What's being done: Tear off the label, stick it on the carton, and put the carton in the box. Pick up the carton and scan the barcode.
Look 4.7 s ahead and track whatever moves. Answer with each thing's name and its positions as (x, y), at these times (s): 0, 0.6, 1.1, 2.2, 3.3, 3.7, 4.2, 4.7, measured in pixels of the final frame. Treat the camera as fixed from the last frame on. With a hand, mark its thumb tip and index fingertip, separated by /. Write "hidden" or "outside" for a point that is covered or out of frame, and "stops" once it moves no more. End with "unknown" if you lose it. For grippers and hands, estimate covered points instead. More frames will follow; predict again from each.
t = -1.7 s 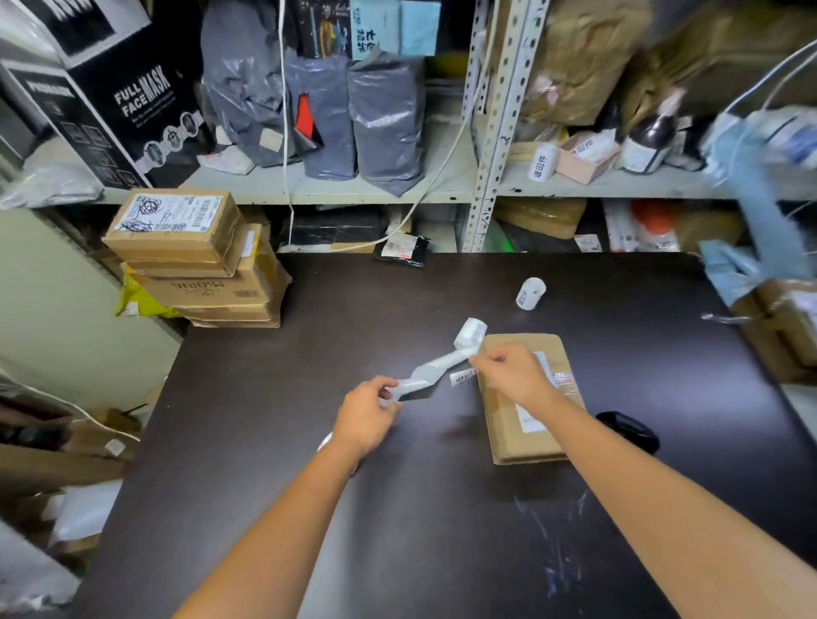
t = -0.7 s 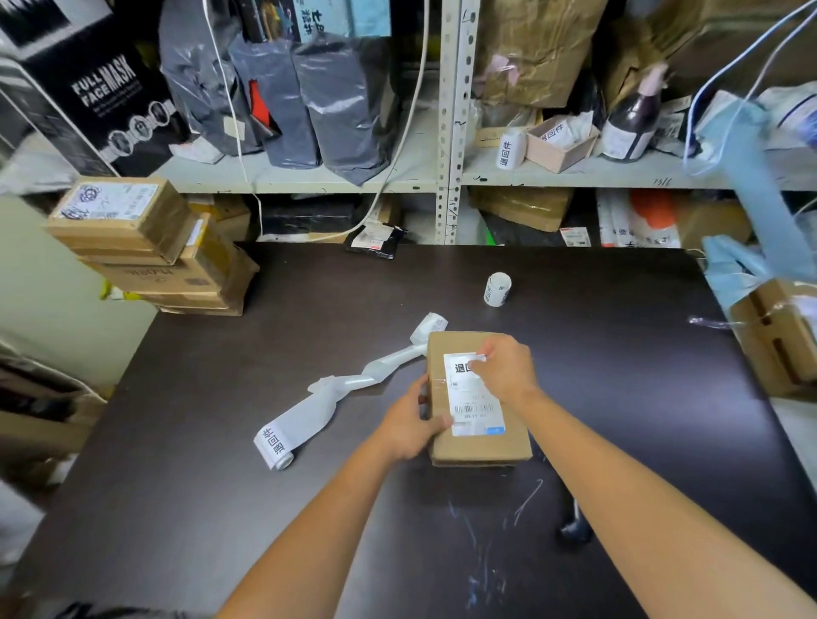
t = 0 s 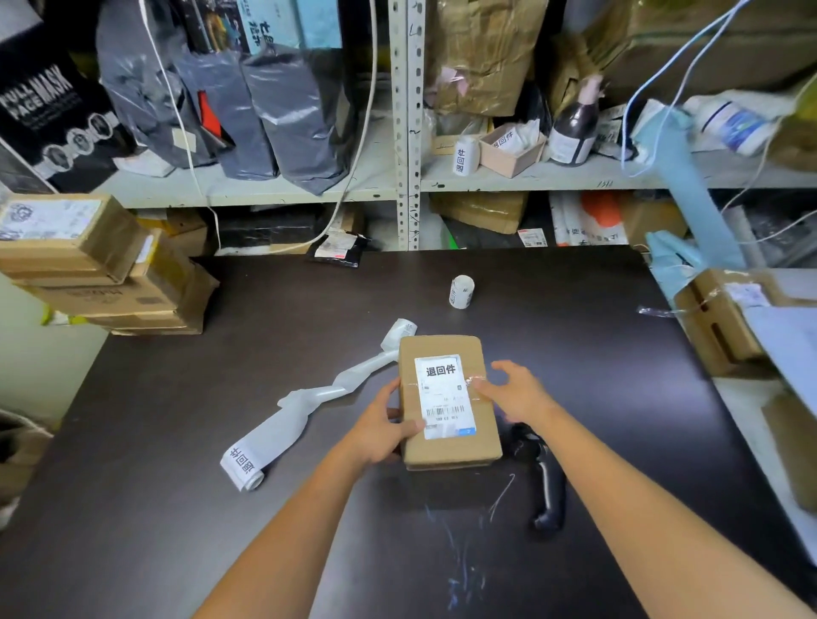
flat brown carton with blue-cornered waybill: (448, 401) (272, 461) outside outside outside outside outside hidden
white return sticker with black characters: (440, 370) (209, 494) hidden outside outside outside hidden hidden
left hand: (424, 424)/(406, 380) (254, 517)/(202, 468) outside outside outside unknown
right hand: (472, 383)/(490, 369) (300, 443)/(308, 378) outside outside outside unknown

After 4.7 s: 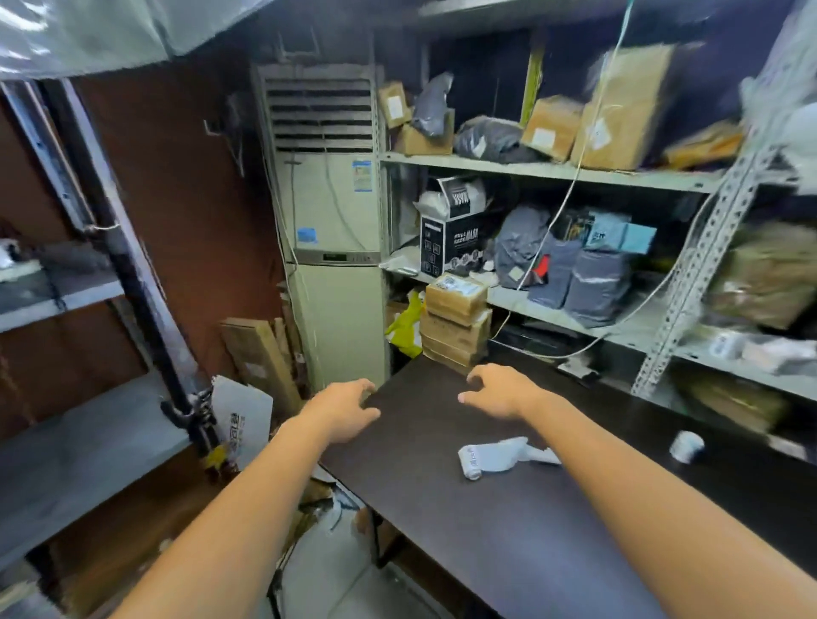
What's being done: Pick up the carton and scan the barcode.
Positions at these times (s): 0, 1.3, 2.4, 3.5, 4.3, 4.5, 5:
small carton with scribbled waybill: (456, 296) (459, 290) (618, 472) (620, 513) stops
black barcode scanner: hidden hidden outside outside (734, 589) (736, 554) (711, 503)
left hand: (380, 410)/(374, 388) (449, 289)/(433, 280) (595, 461)/(586, 437) (599, 498)/(592, 478) stops
right hand: (459, 395)/(470, 379) (471, 298)/(480, 294) (643, 483)/(646, 483) (655, 522)/(674, 529) (716, 618)/outside (724, 591)/(757, 591) (693, 529)/(710, 542)

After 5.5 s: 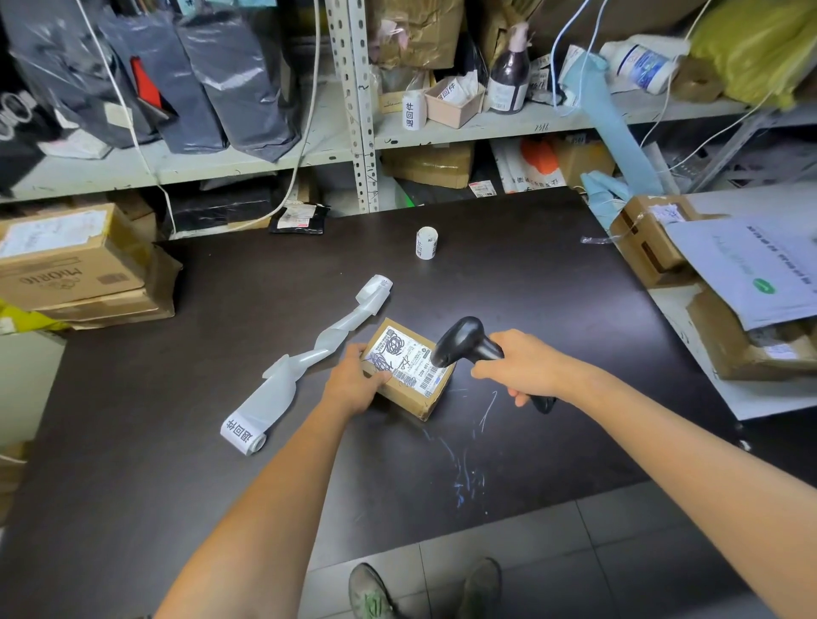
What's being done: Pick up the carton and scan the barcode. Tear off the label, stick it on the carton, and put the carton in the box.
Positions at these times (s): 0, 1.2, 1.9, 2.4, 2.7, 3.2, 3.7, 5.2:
white label roll with trailing backing strip: (306, 360) (306, 360) (263, 368) (238, 350) (241, 345) (264, 339) (284, 360) (304, 361)
black barcode scanner: (485, 351) (523, 396) (517, 382) stops
white return sticker with black characters: hidden hidden (245, 428) (262, 393) (250, 391) (248, 385) (321, 346) (397, 346)
left hand: (387, 372)/(370, 350) (349, 369)/(333, 348) (232, 437)/(238, 429) (246, 418)/(246, 415) (241, 404)/(245, 403) (237, 408)/(246, 400) (264, 371)/(262, 357) (374, 371)/(363, 359)
right hand: (476, 368)/(496, 367) (490, 337)/(496, 320) (262, 420)/(266, 427) (266, 379)/(276, 367) (255, 384)/(251, 390) (262, 371)/(258, 381) (336, 330)/(348, 341) (410, 336)/(421, 322)

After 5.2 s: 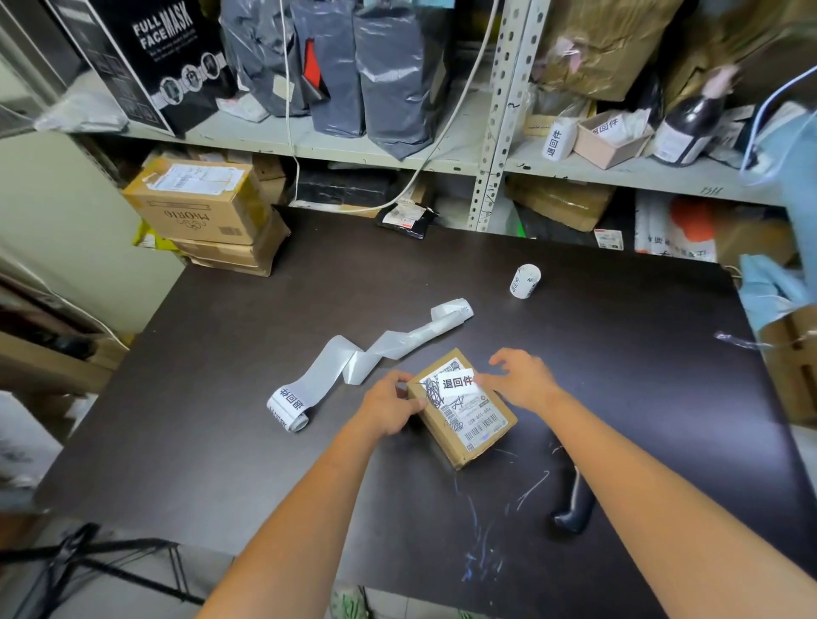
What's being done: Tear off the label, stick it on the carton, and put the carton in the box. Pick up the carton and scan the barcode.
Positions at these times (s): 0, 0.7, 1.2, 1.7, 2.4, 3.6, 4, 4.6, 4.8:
small carton with scribbled waybill: (462, 408) (351, 406) outside outside outside outside outside stops
white return sticker with black characters: (457, 382) (340, 374) outside hidden outside outside outside stops
left hand: (425, 400)/(418, 383) (319, 416)/(273, 382) outside unknown
right hand: (474, 377)/(491, 365) (365, 383)/(359, 355) outside outside outside outside outside outside outside

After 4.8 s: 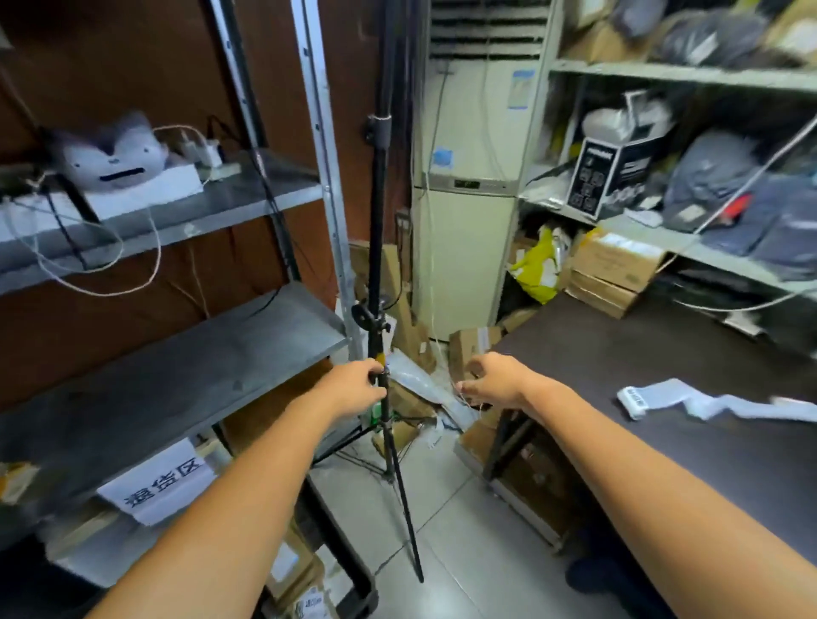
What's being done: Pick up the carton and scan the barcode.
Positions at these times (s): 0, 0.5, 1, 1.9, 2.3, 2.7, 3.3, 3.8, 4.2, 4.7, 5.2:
long carton with yellow tape: (618, 259) (618, 259) (618, 259) (641, 247) (741, 306) outside outside outside outside stops
left hand: (387, 387)/(385, 367) (617, 324)/(604, 308) (643, 263)/(627, 253) (634, 239)/(600, 225) (727, 298)/(691, 277) (810, 408)/(769, 377) (796, 438)/(780, 411) (798, 437)/(787, 406) (795, 438)/(783, 405) stops
right hand: (455, 384)/(467, 367) (696, 323)/(697, 316) (716, 277)/(717, 279) (670, 255)/(673, 254) (783, 314)/(795, 313) outside outside outside outside outside outside

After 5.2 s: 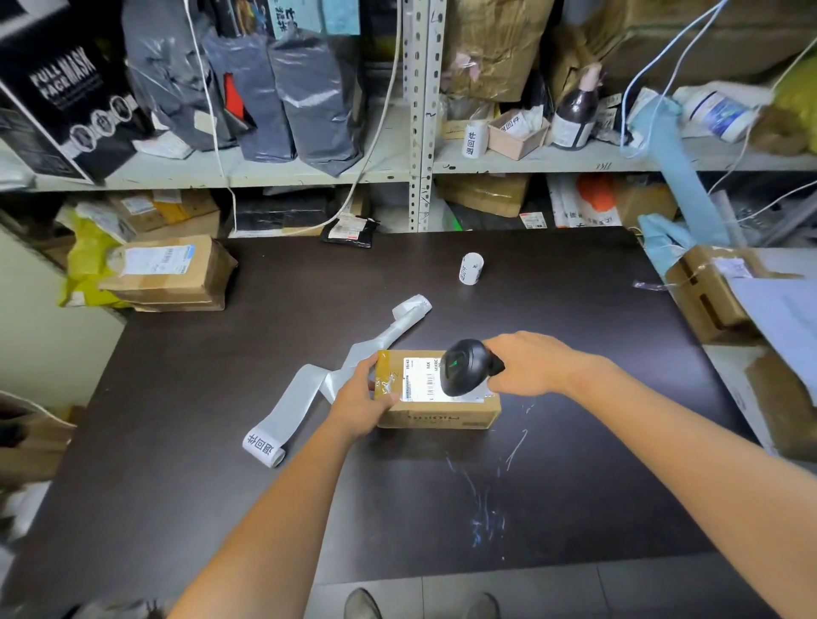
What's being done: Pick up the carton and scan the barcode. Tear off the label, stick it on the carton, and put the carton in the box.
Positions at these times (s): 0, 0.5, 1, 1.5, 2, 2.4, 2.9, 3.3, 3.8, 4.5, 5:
white label roll with trailing backing strip: (331, 384) (331, 384) (331, 384) (331, 384) (331, 384) (331, 384) (331, 384) (331, 384) (326, 381) (330, 367) (309, 367)
long carton with yellow tape: (434, 389) (436, 389) (436, 388) (437, 388) (442, 386) (470, 379) stops
black barcode scanner: (476, 365) (481, 359) (500, 346) (557, 407) (560, 408) (573, 407) (563, 407) stops
white return sticker with black characters: (260, 445) (260, 445) (260, 445) (260, 445) (260, 445) (260, 445) (260, 445) (260, 445) (272, 434) (282, 412) (309, 393)
left hand: (397, 392)/(376, 353) (398, 393)/(378, 354) (398, 393)/(378, 353) (397, 394)/(378, 354) (404, 390)/(383, 352) (430, 380)/(411, 347) (285, 399)/(284, 381) (243, 440)/(240, 418) (264, 435)/(260, 427) (277, 418)/(278, 414) (259, 429)/(266, 420)
right hand: (501, 380)/(492, 375) (502, 377)/(497, 368) (509, 369)/(509, 356) (534, 412)/(543, 412) (541, 412)/(557, 409) (561, 405)/(580, 401) (428, 355)/(431, 354) (315, 405)/(327, 400) (296, 411)/(300, 410) (285, 400)/(278, 402) (323, 378)/(316, 371)

